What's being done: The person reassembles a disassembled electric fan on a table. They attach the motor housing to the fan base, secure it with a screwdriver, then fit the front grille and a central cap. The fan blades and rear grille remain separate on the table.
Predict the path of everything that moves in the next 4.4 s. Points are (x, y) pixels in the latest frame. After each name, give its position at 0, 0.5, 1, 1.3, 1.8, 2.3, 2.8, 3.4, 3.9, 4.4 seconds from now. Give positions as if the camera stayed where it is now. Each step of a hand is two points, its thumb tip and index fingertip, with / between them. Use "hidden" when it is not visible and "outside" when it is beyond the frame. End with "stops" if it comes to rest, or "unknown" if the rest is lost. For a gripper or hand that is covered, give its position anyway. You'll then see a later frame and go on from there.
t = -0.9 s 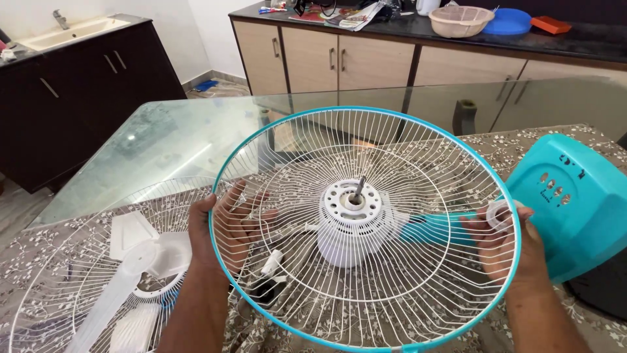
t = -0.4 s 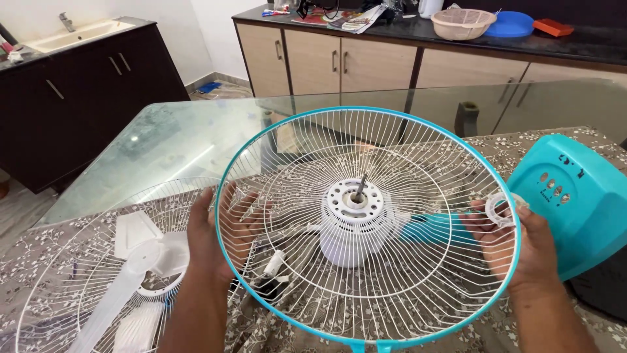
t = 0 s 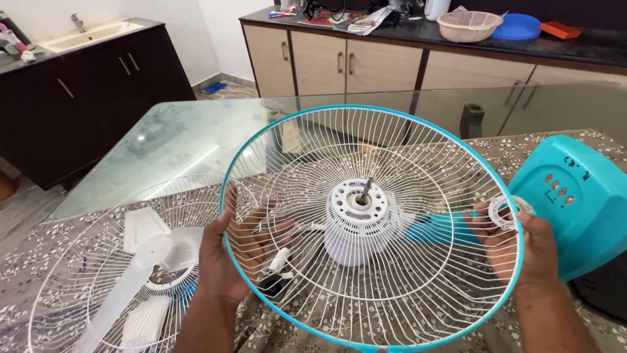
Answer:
white plastic locking ring nut: (507, 212) (508, 210) (510, 208) (536, 201) (545, 175) (420, 173) (365, 189) (363, 193) stops
left hand: (226, 213)/(231, 188) (224, 207)/(227, 182) (230, 214)/(233, 189) (213, 206)/(205, 188) (294, 195)/(273, 146) (339, 263)/(350, 212) (333, 262)/(352, 214) (331, 255)/(350, 216) stops
right hand: (522, 213)/(491, 206) (517, 214)/(488, 206) (513, 208)/(492, 203) (529, 193)/(519, 194) (554, 170)/(533, 186) (406, 197)/(421, 175) (358, 208)/(362, 168) (364, 209)/(373, 188) (362, 210)/(372, 187) (375, 207)/(383, 194)

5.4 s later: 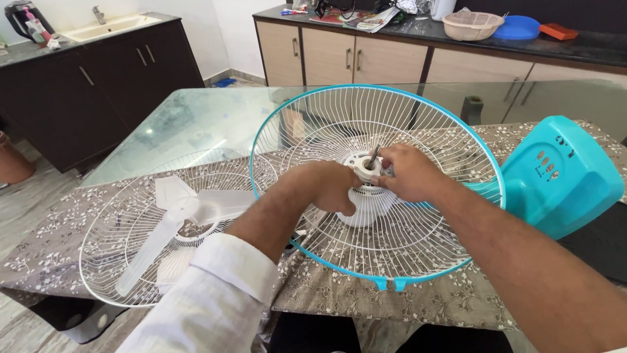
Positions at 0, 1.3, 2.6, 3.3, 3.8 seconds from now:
left hand: (344, 214)/(357, 190) (347, 219)/(357, 197) (346, 223)/(354, 195) (352, 230)/(350, 197) (351, 230)/(350, 197)
right hand: (373, 185)/(383, 165) (372, 194)/(386, 169) (364, 185)/(388, 180) (365, 184)/(384, 171) (373, 181)/(366, 155)

